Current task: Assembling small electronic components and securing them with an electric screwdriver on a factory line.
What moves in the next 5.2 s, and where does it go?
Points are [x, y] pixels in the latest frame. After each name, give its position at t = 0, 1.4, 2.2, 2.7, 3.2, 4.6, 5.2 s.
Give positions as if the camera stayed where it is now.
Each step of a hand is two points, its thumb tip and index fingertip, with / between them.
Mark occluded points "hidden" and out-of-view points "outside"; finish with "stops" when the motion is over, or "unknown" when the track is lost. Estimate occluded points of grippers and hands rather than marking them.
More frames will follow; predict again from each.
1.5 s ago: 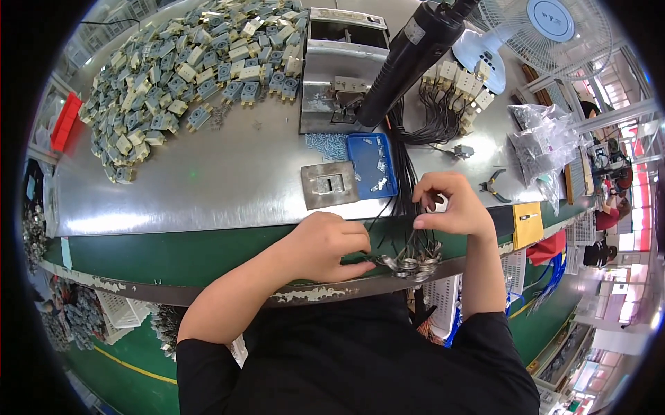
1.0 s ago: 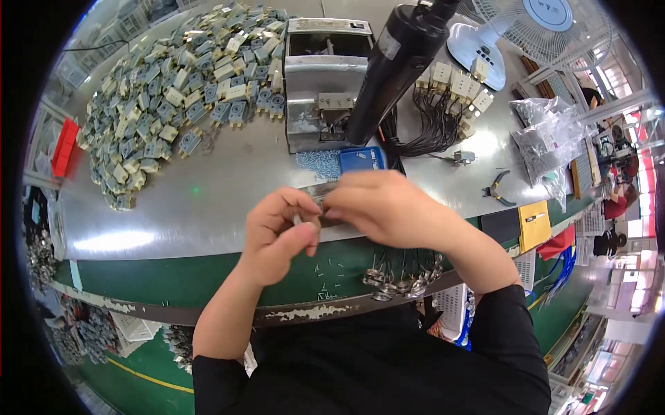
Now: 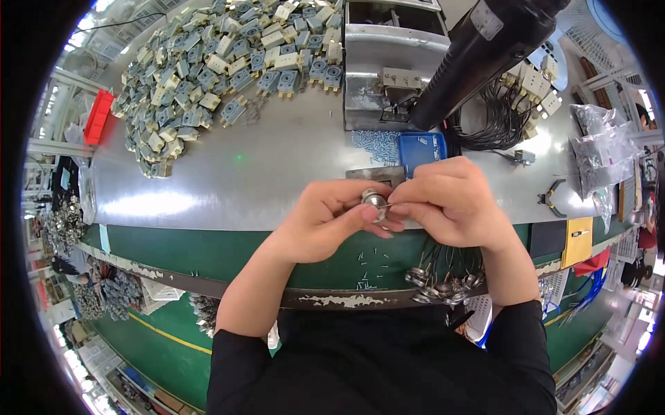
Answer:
round metal sensor cap with black lead: [374, 204] [379, 212] [360, 181] [430, 194] [437, 163] [474, 145] [478, 144]
grey and cream thermostat body: [233, 111] [233, 111] [233, 111] [233, 111] [244, 120] [354, 189] [364, 189]
left hand: [377, 205]/[391, 196] [364, 204]/[390, 204] [359, 182]/[367, 176] [313, 146]/[307, 126] [247, 126]/[239, 118] [364, 200]/[347, 176] [366, 199]/[375, 173]
right hand: [397, 207]/[397, 202] [399, 199]/[379, 188] [397, 187]/[368, 164] [411, 204]/[391, 172] [443, 178]/[439, 162] [438, 168]/[429, 154] [439, 165]/[431, 153]

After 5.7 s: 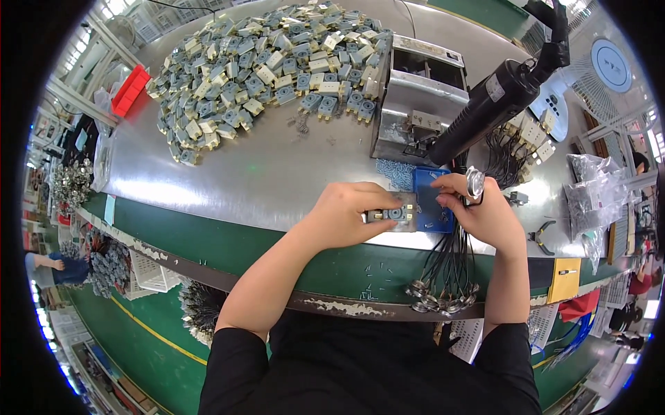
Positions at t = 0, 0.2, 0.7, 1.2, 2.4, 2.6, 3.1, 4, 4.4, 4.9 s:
round metal sensor cap with black lead: [474, 183] [473, 183] [475, 186] [472, 186] [440, 202] [438, 208] [401, 202] [395, 208] [394, 210] [389, 208]
left hand: [390, 224]/[398, 205] [387, 222]/[397, 205] [399, 194]/[408, 191] [400, 190]/[403, 184] [397, 217]/[399, 202] [401, 221]/[401, 207] [398, 224]/[403, 186] [403, 223]/[402, 203] [398, 223]/[398, 205] [396, 223]/[396, 203]
right hand: [444, 198]/[439, 187] [443, 199]/[437, 186] [450, 200]/[442, 187] [450, 201]/[441, 188] [445, 221]/[446, 222] [445, 230]/[442, 229] [418, 215]/[413, 204] [419, 211]/[416, 207] [421, 209]/[416, 203] [419, 200]/[415, 191]

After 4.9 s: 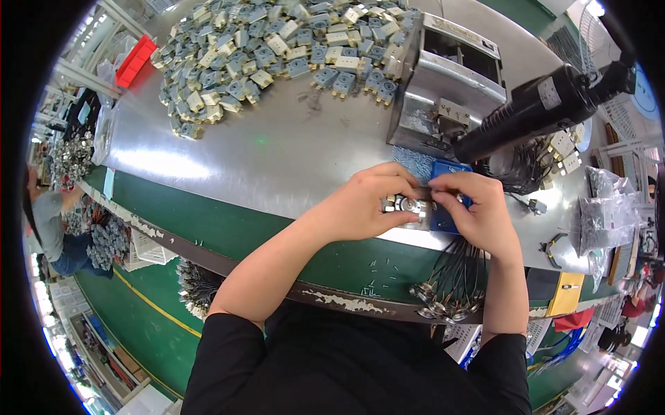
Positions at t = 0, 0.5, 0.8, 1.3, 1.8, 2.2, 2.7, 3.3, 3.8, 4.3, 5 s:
black electric screwdriver: [525, 111] [525, 111] [525, 111] [525, 111] [525, 111] [533, 121] [550, 86] [536, 78] [529, 147] [505, 165] [500, 209]
right hand: [440, 200]/[437, 190] [442, 204]/[435, 192] [439, 196]/[430, 185] [434, 205]/[422, 180] [448, 206]/[453, 185] [559, 149]/[521, 80] [622, 126]/[541, 40] [609, 109]/[523, 42] [617, 193]/[517, 77] [587, 232]/[497, 98] [564, 306]/[524, 125]

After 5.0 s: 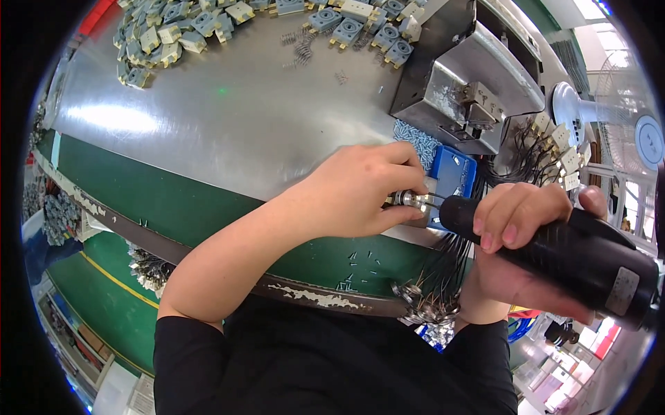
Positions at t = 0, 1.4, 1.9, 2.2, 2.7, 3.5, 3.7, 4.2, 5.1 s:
black electric screwdriver: [556, 252] [596, 131] [584, 108] [587, 114] [588, 110] [569, 171] [551, 157] [548, 189] [570, 166]
right hand: [578, 349]/[596, 163] [655, 198]/[610, 80] [651, 163]/[591, 57] [653, 175]/[592, 60] [651, 162]/[591, 62] [648, 258]/[564, 70] [630, 252]/[532, 68] [599, 287]/[526, 110] [630, 260]/[582, 81]

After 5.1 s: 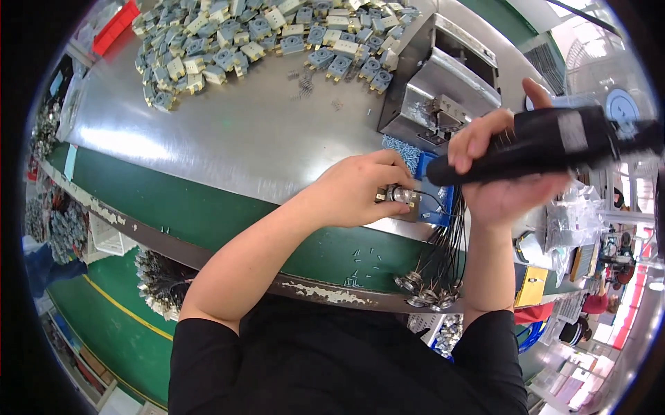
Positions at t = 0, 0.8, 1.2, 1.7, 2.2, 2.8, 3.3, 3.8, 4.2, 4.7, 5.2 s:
round metal sensor cap with black lead: [401, 194] [394, 210] [403, 208] [411, 214] hidden hidden hidden hidden hidden hidden hidden
grey and cream thermostat body: [394, 194] [386, 211] [395, 210] [405, 215] [545, 147] hidden hidden hidden hidden hidden hidden
black electric screwdriver: [522, 143] [528, 121] stops
round metal sensor cap with black lead: hidden hidden hidden hidden hidden hidden [487, 302] [445, 212] [385, 206] [380, 204] [405, 209]
left hand: [401, 214]/[405, 191] [394, 222]/[395, 207] [400, 221]/[401, 203] [399, 221]/[391, 195] [396, 256]/[395, 240] [398, 259]/[399, 248] [400, 262]/[400, 254] [415, 257]/[424, 206] [390, 217]/[387, 203] [389, 213]/[382, 194] [402, 213]/[408, 205]
right hand: [579, 186]/[512, 73] [434, 230]/[442, 184] [410, 226]/[415, 199] [425, 215]/[441, 203] [552, 149]/[561, 157] [450, 212]/[454, 217] [473, 215]/[470, 226] [467, 218]/[469, 210] [407, 221]/[405, 208] [419, 215]/[419, 205] [432, 223]/[432, 212]

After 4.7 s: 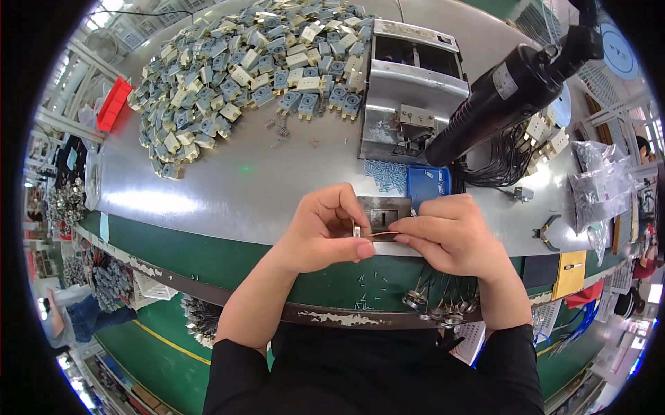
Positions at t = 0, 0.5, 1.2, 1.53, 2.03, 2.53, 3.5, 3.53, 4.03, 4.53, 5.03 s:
round metal sensor cap with black lead: [357, 233] [382, 234] [406, 264] [400, 252] [381, 213] [371, 211] [370, 215] [367, 215] [523, 203] [436, 196] [394, 188]
grey and cream thermostat body: hidden hidden hidden hidden hidden hidden hidden hidden hidden [192, 127] [349, 211]
left hand: [365, 242]/[359, 222] [379, 239]/[391, 228] [406, 281]/[411, 264] [405, 265]/[408, 251] [372, 203]/[381, 200] [377, 217]/[380, 212] [372, 216]/[382, 225] [369, 216]/[381, 223] [222, 138]/[212, 113] [202, 122]/[198, 113] [352, 225]/[347, 196]
right hand: [403, 236]/[397, 228] [412, 244]/[408, 233] [407, 266]/[433, 253] [399, 253]/[409, 242] [401, 227]/[383, 199] [402, 217]/[382, 201] [399, 229]/[382, 206] [398, 229]/[381, 204] [450, 206]/[444, 191] [435, 209]/[431, 195] [422, 214]/[420, 200]

